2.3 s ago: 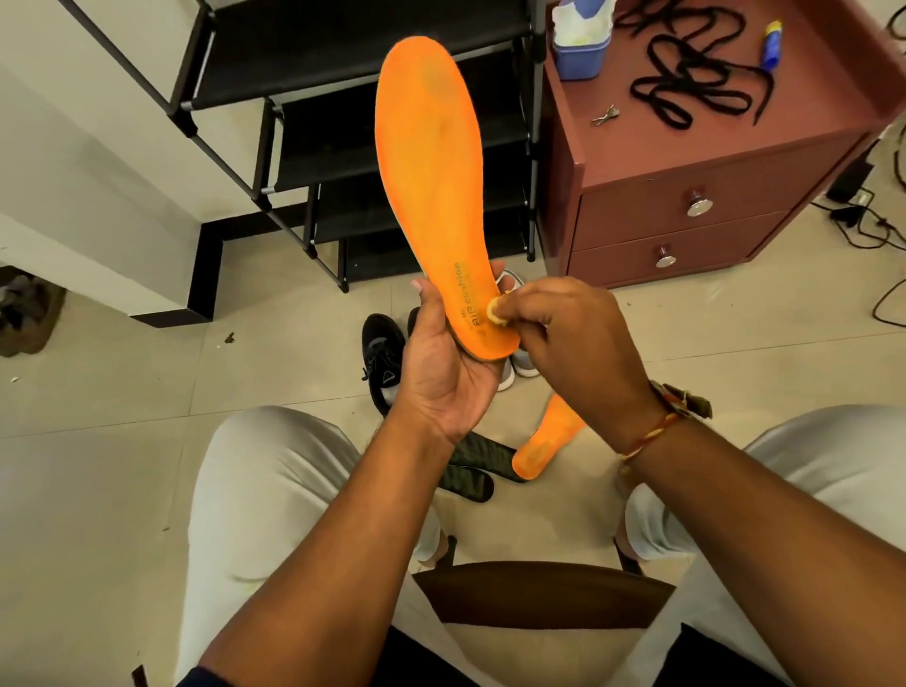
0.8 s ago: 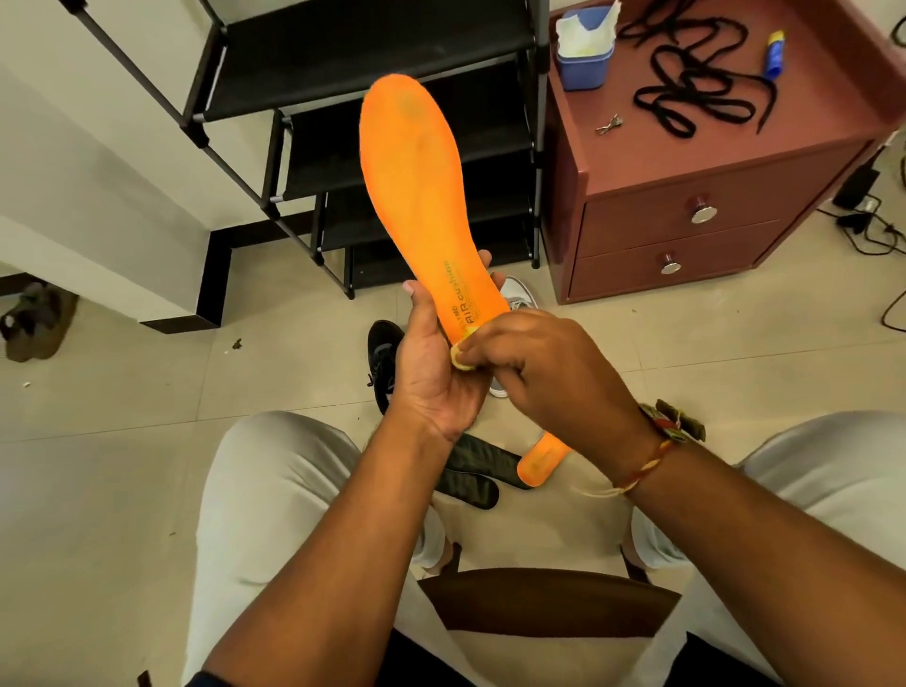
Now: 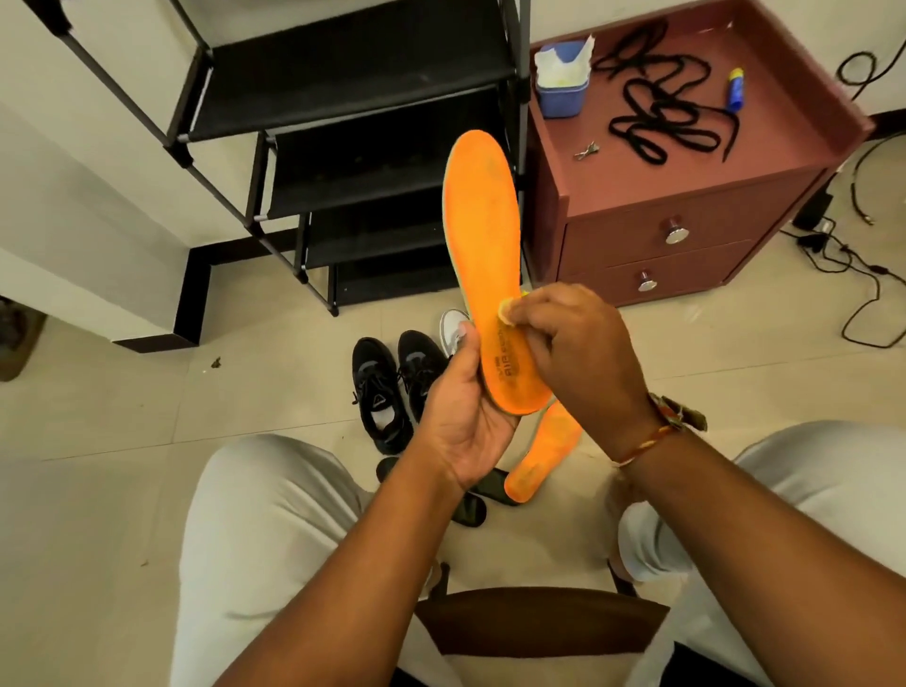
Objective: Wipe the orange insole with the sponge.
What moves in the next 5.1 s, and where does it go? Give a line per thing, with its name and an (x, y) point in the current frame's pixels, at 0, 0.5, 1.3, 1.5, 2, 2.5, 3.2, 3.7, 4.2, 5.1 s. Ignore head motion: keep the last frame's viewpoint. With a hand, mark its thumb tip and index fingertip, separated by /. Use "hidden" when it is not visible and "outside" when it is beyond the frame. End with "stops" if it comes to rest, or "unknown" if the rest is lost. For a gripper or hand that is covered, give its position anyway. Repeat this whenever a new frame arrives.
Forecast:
orange insole: (490, 272) (503, 269) (438, 242) (464, 250) (509, 263) (528, 296) (525, 301) (495, 314) (486, 324) (467, 315)
small yellow sponge: (508, 310) (505, 317) (474, 366) (477, 348) (495, 321) (546, 277) (557, 281) (522, 302) (499, 321) (456, 364)
left hand: (467, 332)/(518, 329) (470, 330)/(525, 330) (419, 310)/(488, 308) (446, 321)/(512, 322) (467, 332)/(525, 333) (485, 336)/(538, 345) (491, 336)/(548, 338) (458, 321)/(515, 321) (435, 312)/(505, 320) (421, 303)/(505, 310)
right hand: (530, 318)/(512, 313) (525, 327)/(507, 319) (489, 372)/(475, 369) (489, 353)/(474, 353) (512, 329)/(497, 320) (566, 282)/(553, 271) (558, 282)/(556, 272) (529, 308)/(523, 298) (515, 327)/(502, 317) (478, 367)/(458, 365)

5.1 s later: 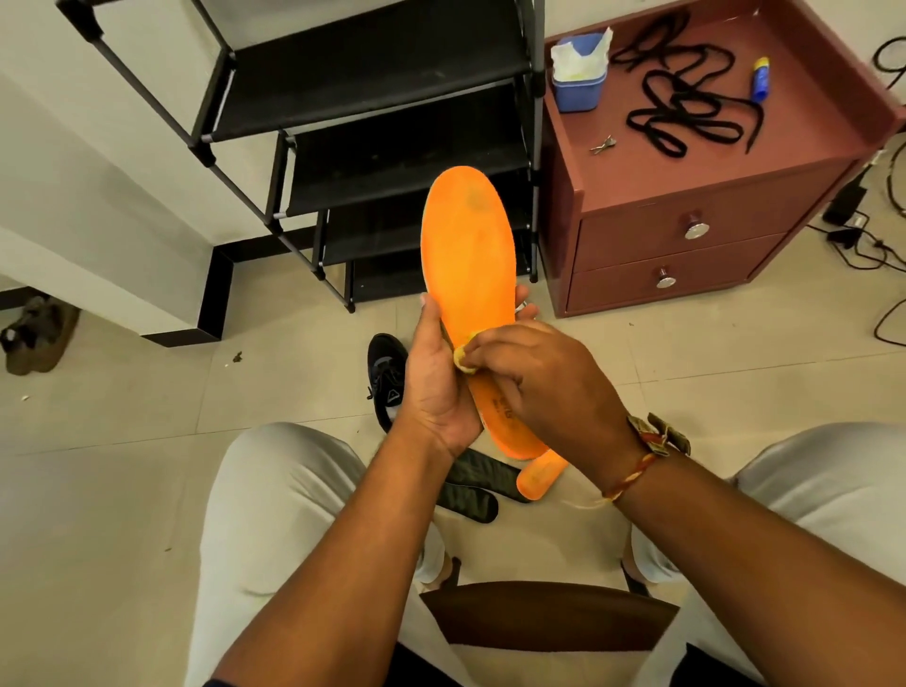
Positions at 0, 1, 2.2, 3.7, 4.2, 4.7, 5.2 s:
orange insole: (477, 309) (505, 318) (516, 324) (518, 323) (543, 367) (520, 392) (524, 397)
small yellow sponge: (464, 357) (468, 355) (484, 339) (484, 334) (582, 265) (530, 297) (511, 293)
left hand: (431, 296)/(515, 304) (459, 311)/(526, 321) (465, 318)/(535, 325) (467, 311)/(535, 322) (499, 326)/(554, 346) (445, 299)/(521, 302) (468, 308)/(539, 319)
right hand: (486, 360)/(466, 357) (491, 362)/(467, 355) (504, 344)/(484, 335) (498, 341)/(482, 329) (578, 263)/(584, 252) (534, 294)/(532, 281) (529, 303)/(519, 287)

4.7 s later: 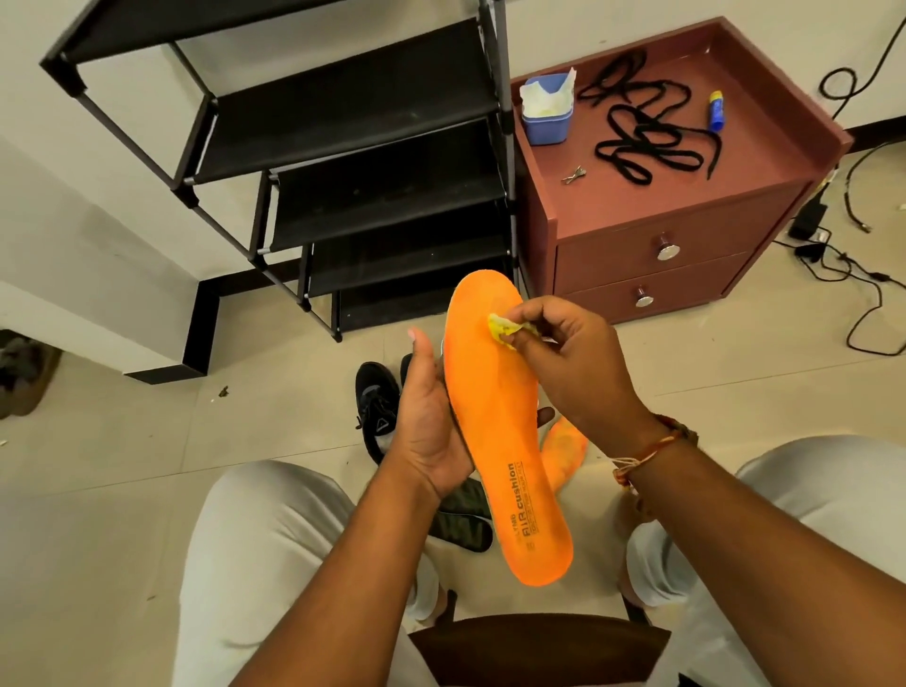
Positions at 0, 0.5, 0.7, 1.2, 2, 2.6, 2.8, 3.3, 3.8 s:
orange insole: (500, 421) (503, 426) (514, 436) (518, 436) (503, 425) (511, 437) (515, 442) (492, 422) (487, 415)
small yellow sponge: (504, 327) (486, 324) (512, 304) (545, 279) (506, 321) (505, 308) (510, 309) (450, 372) (454, 365)
left hand: (421, 333)/(497, 332) (445, 340)/(515, 348) (460, 343)/(524, 351) (464, 345)/(527, 357) (442, 337)/(503, 343) (466, 348)/(524, 354) (476, 351)/(527, 357) (441, 338)/(508, 351) (422, 334)/(498, 340)
right hand: (508, 325)/(505, 312) (503, 334)/(493, 319) (527, 316)/(519, 302) (562, 284)/(555, 269) (512, 330)/(510, 316) (517, 319)/(509, 306) (524, 319)/(516, 305) (463, 379)/(450, 368) (463, 375)/(453, 365)

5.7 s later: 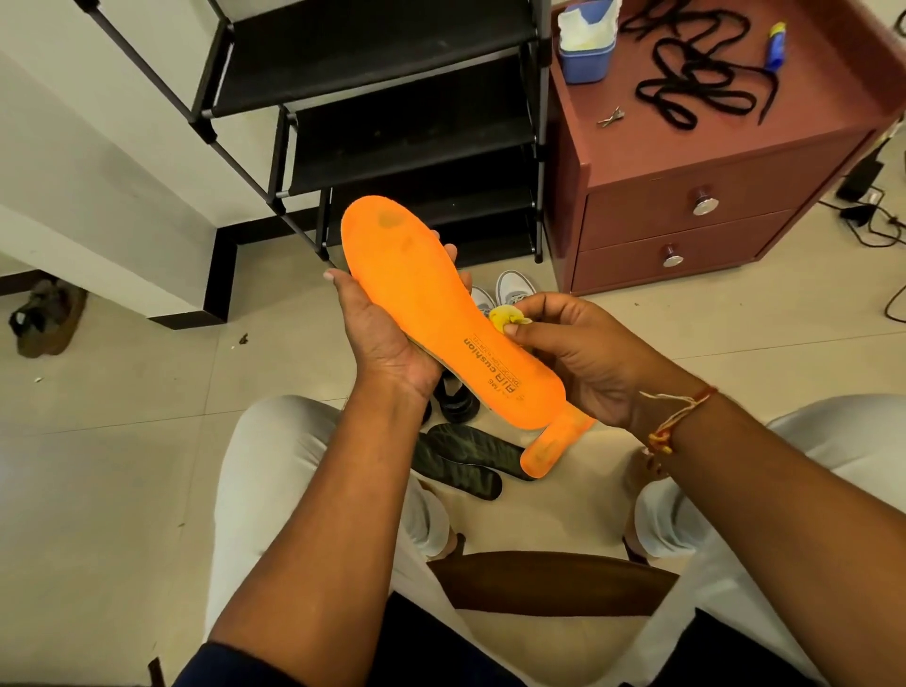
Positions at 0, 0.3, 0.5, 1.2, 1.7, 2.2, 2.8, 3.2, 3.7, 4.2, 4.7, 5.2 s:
orange insole: hidden (452, 310) (461, 294) (449, 281) (455, 281) (482, 286) (429, 259) (393, 261) (379, 270) (434, 273) (492, 276) (500, 290)
small yellow sponge: (507, 319) (509, 316) (516, 307) (503, 317) (488, 321) (489, 317) (488, 320) (482, 329) (492, 328) (473, 334) (495, 310) (513, 293)
right hand: (505, 327)/(505, 317) (507, 326)/(501, 316) (512, 318)/(510, 307) (513, 312)/(511, 293) (490, 337)/(490, 307) (504, 321)/(488, 315) (499, 343)/(484, 340) (489, 351)/(476, 339) (499, 348)/(489, 333) (482, 346)/(470, 338) (512, 312)/(498, 308) (521, 295)/(514, 289)

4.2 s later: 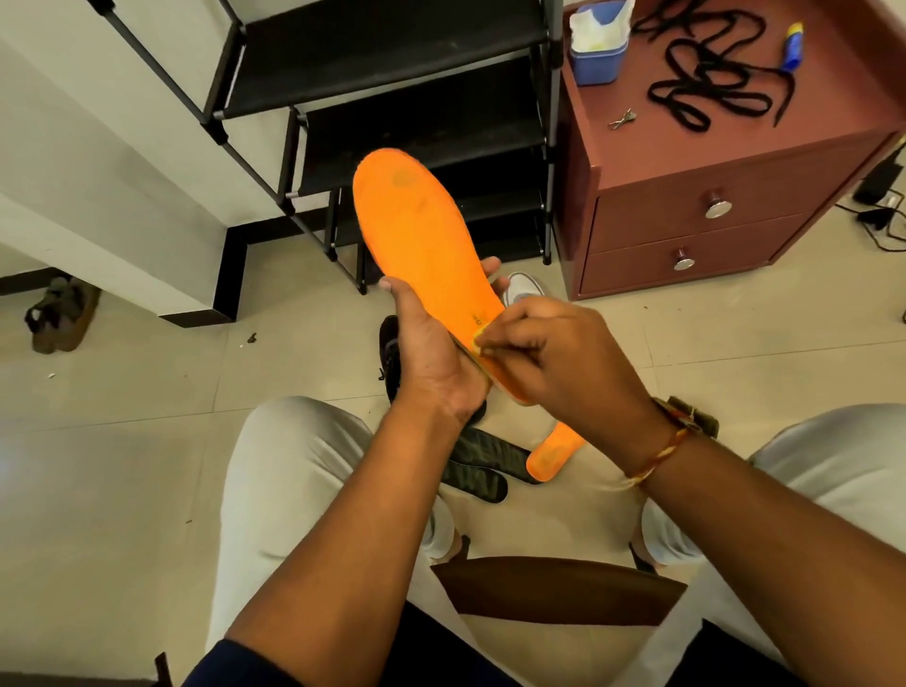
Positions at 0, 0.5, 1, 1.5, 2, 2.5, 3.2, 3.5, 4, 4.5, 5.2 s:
orange insole: (442, 276) (500, 280) (508, 294) (527, 312) (521, 298) (543, 314) (538, 311) (538, 323) (523, 338) (530, 350) (543, 356)
small yellow sponge: (480, 339) (503, 314) (521, 297) (540, 283) (510, 299) (519, 284) (585, 256) (586, 260) (557, 279) (505, 316) (585, 254)
left hand: (390, 272)/(503, 267) (441, 279)/(529, 280) (450, 288)/(536, 288) (479, 298)/(550, 298) (471, 293)/(539, 296) (501, 297)/(571, 304) (495, 292)/(553, 315) (499, 299)/(551, 314) (471, 281)/(525, 284) (486, 288)/(549, 294) (503, 297)/(543, 303)
right hand: (489, 350)/(478, 343) (520, 316)/(506, 312) (530, 300)/(522, 293) (536, 281)/(554, 260) (509, 299)/(529, 279) (521, 285)/(549, 260) (580, 253)/(612, 238) (582, 254)/(608, 239) (550, 275)/(568, 260) (499, 310)/(523, 277) (578, 246)/(625, 222)

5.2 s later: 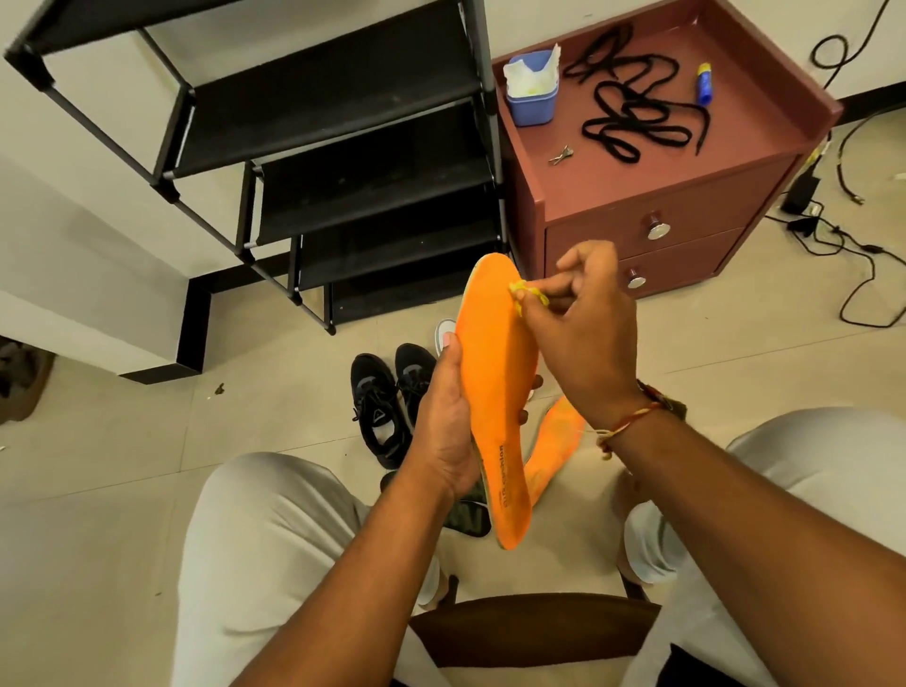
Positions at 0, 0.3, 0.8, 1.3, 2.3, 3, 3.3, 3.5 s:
orange insole: (497, 392) (496, 391) (496, 391) (504, 395) (491, 392) (450, 361) (411, 343) (379, 334)
small yellow sponge: (525, 292) (489, 303) (513, 290) (539, 284) (505, 291) (431, 369) (424, 392) (437, 381)
left hand: (452, 338)/(493, 340) (462, 338)/(505, 334) (467, 337)/(500, 344) (476, 341)/(504, 346) (443, 332)/(492, 337) (381, 321)/(456, 321) (344, 313)/(418, 304) (301, 316)/(385, 292)
right hand: (518, 285)/(557, 260) (485, 302)/(522, 273) (510, 285)/(547, 258) (535, 279)/(568, 255) (513, 300)/(507, 282) (448, 376)/(435, 368) (438, 399)/(430, 390) (445, 386)/(440, 375)

